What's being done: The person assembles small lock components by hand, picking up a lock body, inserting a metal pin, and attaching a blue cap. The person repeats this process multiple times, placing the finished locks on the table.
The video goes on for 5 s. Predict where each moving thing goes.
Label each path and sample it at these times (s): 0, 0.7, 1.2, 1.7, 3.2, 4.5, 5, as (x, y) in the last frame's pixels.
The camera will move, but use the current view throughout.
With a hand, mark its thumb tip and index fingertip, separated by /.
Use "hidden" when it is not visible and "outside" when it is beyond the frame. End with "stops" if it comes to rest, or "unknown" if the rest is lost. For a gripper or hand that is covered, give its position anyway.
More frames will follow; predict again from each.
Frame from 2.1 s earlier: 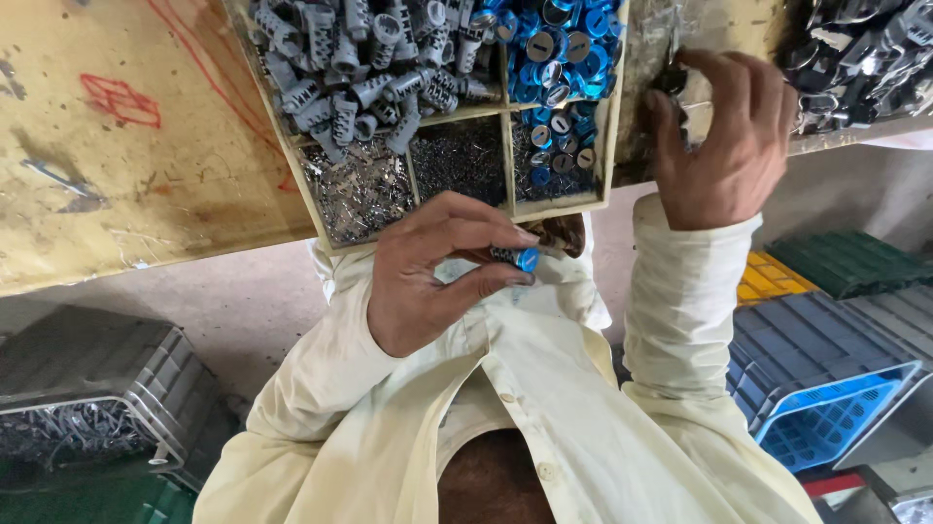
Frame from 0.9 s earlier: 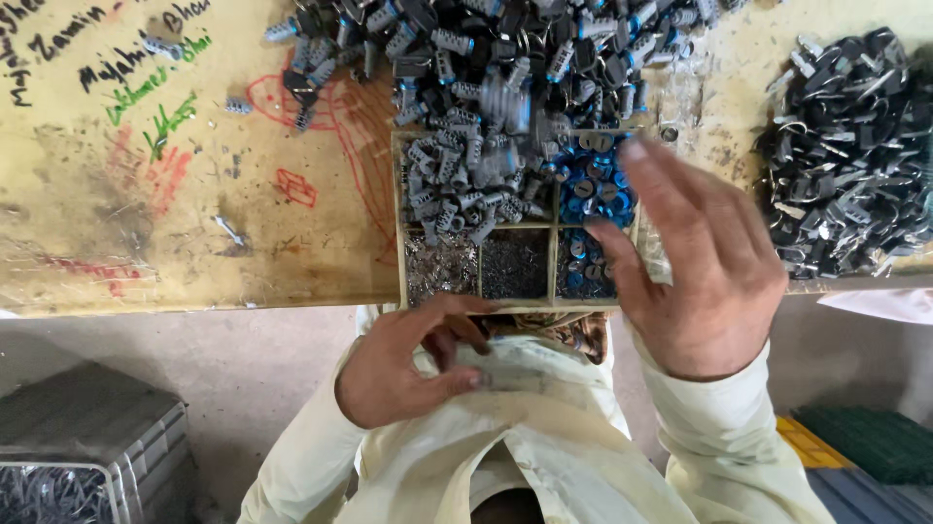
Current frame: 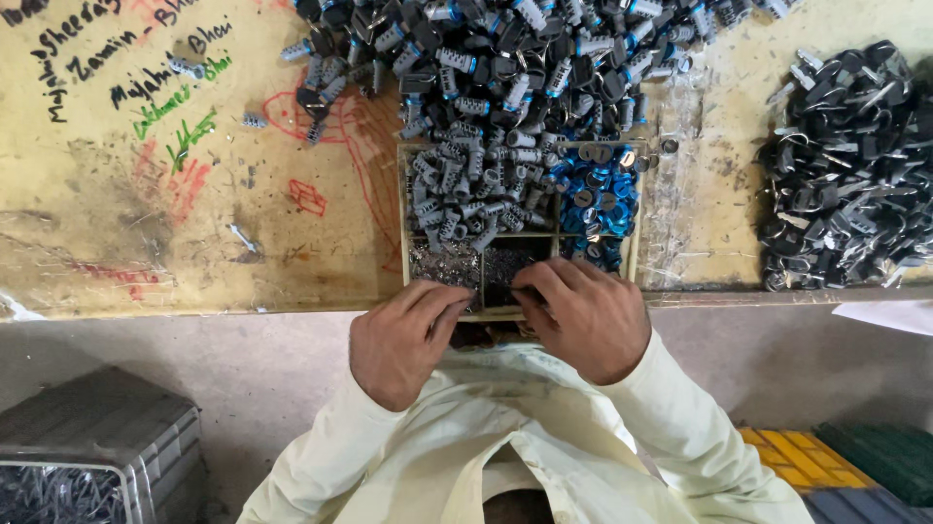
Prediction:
small metal pin: hidden (502, 290) (514, 306) (539, 312) (535, 319) (550, 316) (483, 326)
left hand: (462, 305)/(463, 292) (494, 300)/(493, 268) (500, 309)/(503, 293) (520, 315)/(530, 300) (528, 328)/(533, 317) (535, 322)/(542, 314) (475, 341)/(476, 325)
right hand: (522, 299)/(529, 285) (524, 309)/(526, 290) (528, 318)/(531, 302) (549, 319)/(553, 309) (565, 297)/(566, 289) (555, 325)/(572, 319) (495, 332)/(485, 320)

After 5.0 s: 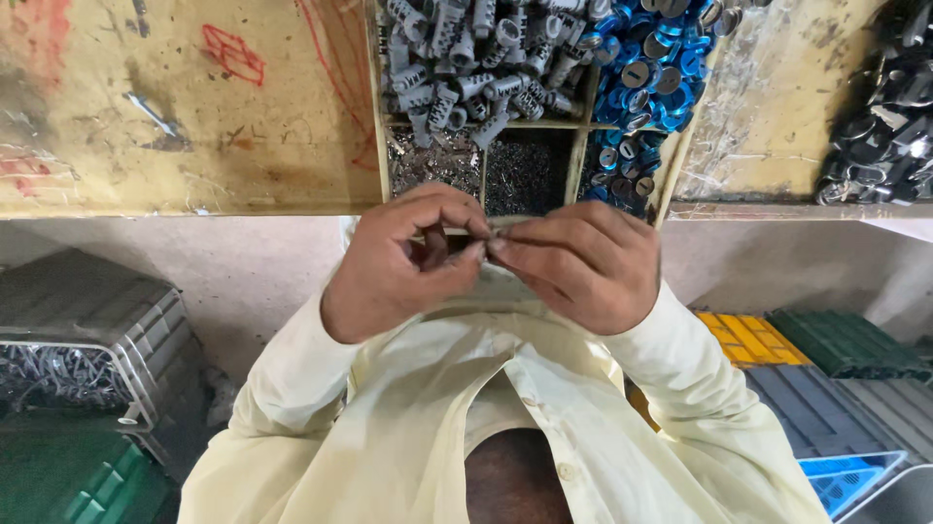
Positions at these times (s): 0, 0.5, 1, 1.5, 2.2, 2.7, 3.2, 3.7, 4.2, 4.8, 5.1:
grey lock body: hidden (524, 219) (529, 239) (536, 230) (554, 246) (577, 258) (553, 268) (541, 270) (549, 255) (564, 242) (582, 242)
blue lock cap: hidden hidden hidden hidden hidden (581, 249) (565, 274) (555, 275) (561, 257) (569, 239) (586, 240)
black-headed keys on ring: hidden hidden hidden hidden hidden hidden hidden hidden hidden (891, 145) (771, 150)
small metal pin: (488, 240) (491, 226) (521, 235) hidden hidden hidden hidden hidden hidden hidden hidden
left hand: (476, 256)/(477, 235) (472, 243)/(472, 227) (520, 260)/(499, 237) (529, 251)/(528, 225) (552, 273)/(564, 232) (581, 272)/(605, 235) (569, 292)/(576, 257) (542, 279)/(563, 244) (558, 247)/(562, 232) (583, 244)/(593, 214) (598, 246)/(613, 215)
right hand: (504, 249)/(495, 238) (531, 220)/(521, 189) (544, 235)/(533, 213) (563, 232)/(567, 212) (637, 186)/(648, 174) (611, 258)/(628, 237) (590, 276)/(583, 231) (574, 285)/(582, 254) (568, 271)/(594, 243) (850, 165)/(889, 142) (771, 169)/(802, 143)

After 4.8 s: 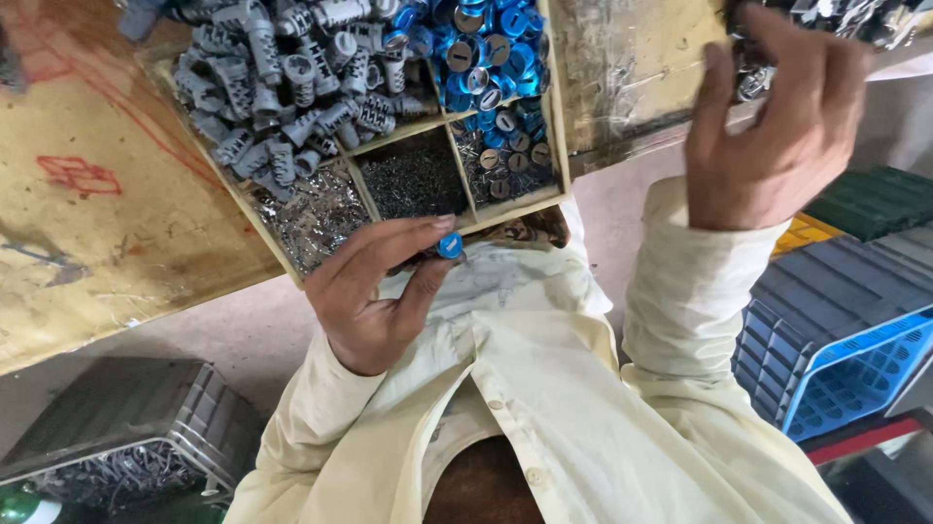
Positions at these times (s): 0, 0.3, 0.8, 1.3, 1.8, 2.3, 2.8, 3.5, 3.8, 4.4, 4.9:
grey lock body: (445, 250) (462, 244) (466, 248) (461, 255) (456, 254) (545, 53) stops
blue lock cap: (450, 245) (468, 240) (473, 246) (471, 255) (471, 248) (552, 69) stops
black-headed keys on ring: (746, 29) (638, 70) (757, 158) (513, 232) (494, 246) (555, 99) stops
small metal pin: hidden hidden hidden hidden hidden hidden hidden (336, 281) (352, 287) (419, 270) (421, 271)
left hand: (448, 256)/(437, 226) (462, 252)/(453, 223) (465, 267)/(467, 229) (463, 272)/(463, 239) (473, 271)/(461, 236) (317, 265)/(299, 250) (313, 260)/(298, 250) (326, 290)/(311, 282) (343, 307)/(338, 282) (397, 281)/(403, 259) (398, 283)/(403, 262)
right hand: (707, 68)/(733, 32) (641, 93)/(654, 59) (779, 139)/(753, 125) (522, 232)/(518, 219) (504, 251)/(491, 226) (533, 132)/(521, 118) (397, 230)/(394, 220) (403, 236)/(387, 231) (415, 245)/(403, 236) (450, 269)/(445, 258) (447, 268)/(445, 261)

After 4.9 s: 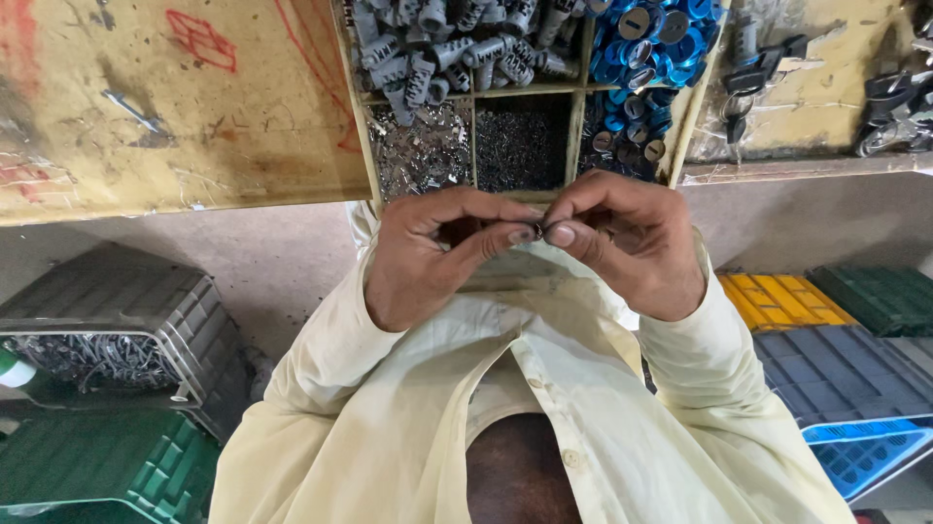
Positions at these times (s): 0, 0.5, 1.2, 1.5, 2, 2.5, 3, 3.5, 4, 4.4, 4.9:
grey lock body: hidden hidden hidden hidden hidden hidden hidden hidden hidden (517, 72) (575, 220)
small metal pin: (538, 229) (526, 225) (536, 222) (544, 227) (571, 219) (577, 212) (542, 217) (537, 224) (541, 214) (508, 207) (535, 226)
left hand: (517, 233)/(528, 213) (511, 242)/(516, 219) (518, 242)/(521, 213) (530, 246)/(533, 220) (561, 237)/(567, 222) (554, 217)/(579, 211) (526, 242)/(522, 219) (524, 240)/(525, 215) (533, 233)/(531, 211) (501, 219)/(494, 198) (516, 238)/(514, 218)
right hand: (562, 233)/(559, 226) (590, 169)/(619, 161) (609, 169)/(621, 159) (603, 164)/(611, 155) (627, 202)/(645, 195) (576, 218)/(611, 220) (560, 232)/(565, 230) (608, 154)/(616, 148) (627, 148)/(631, 129) (517, 83)/(540, 61) (579, 236)/(603, 204)

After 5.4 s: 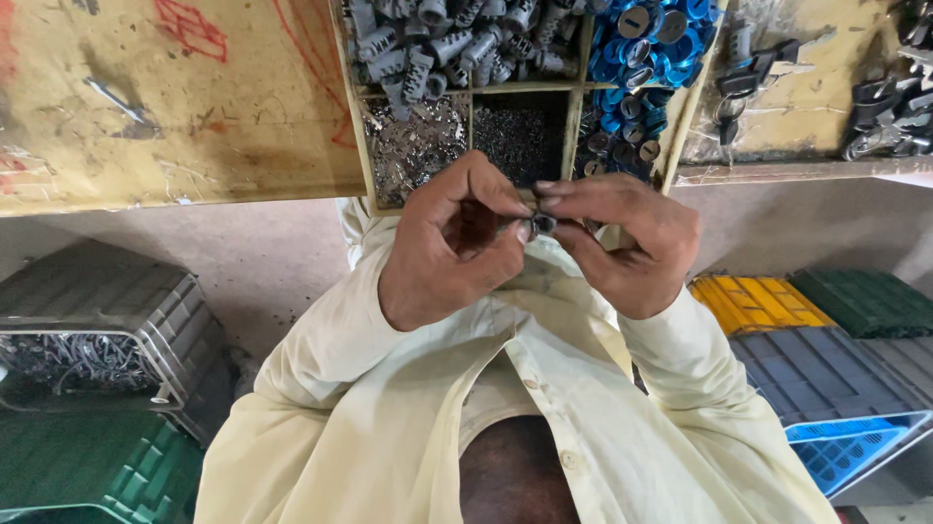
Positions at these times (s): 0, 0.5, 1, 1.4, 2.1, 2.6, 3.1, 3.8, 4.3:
grey lock body: (739, 44) (739, 44) (739, 44) (739, 44) (739, 44) (739, 44) (739, 44) (739, 44) (729, 160)
black-headed keys on ring: (735, 95) (735, 95) (735, 95) (735, 95) (735, 95) (735, 95) (735, 95) (753, 113) (756, 193)
grey lock body: (541, 224) (552, 204) (524, 208) (553, 213) (544, 259) (549, 261) (523, 259) (573, 250) (564, 247)
blue lock cap: hidden hidden hidden (605, 164) (558, 263) (562, 258) (550, 262) (591, 254) (589, 253)
left hand: (519, 238)/(503, 216) (541, 231)/(539, 202) (515, 242)/(525, 212) (551, 246)/(569, 182) (537, 298)/(554, 266) (520, 304)/(546, 262) (536, 285)/(552, 247) (575, 270)/(596, 235) (569, 267)/(592, 237)
right hand: (556, 223)/(563, 204) (562, 212)/(580, 199) (603, 180)/(609, 168) (615, 179)/(617, 148) (581, 248)/(581, 204) (594, 241)/(603, 216) (746, 131)/(759, 120) (783, 103)/(808, 86) (716, 200)/(765, 178)

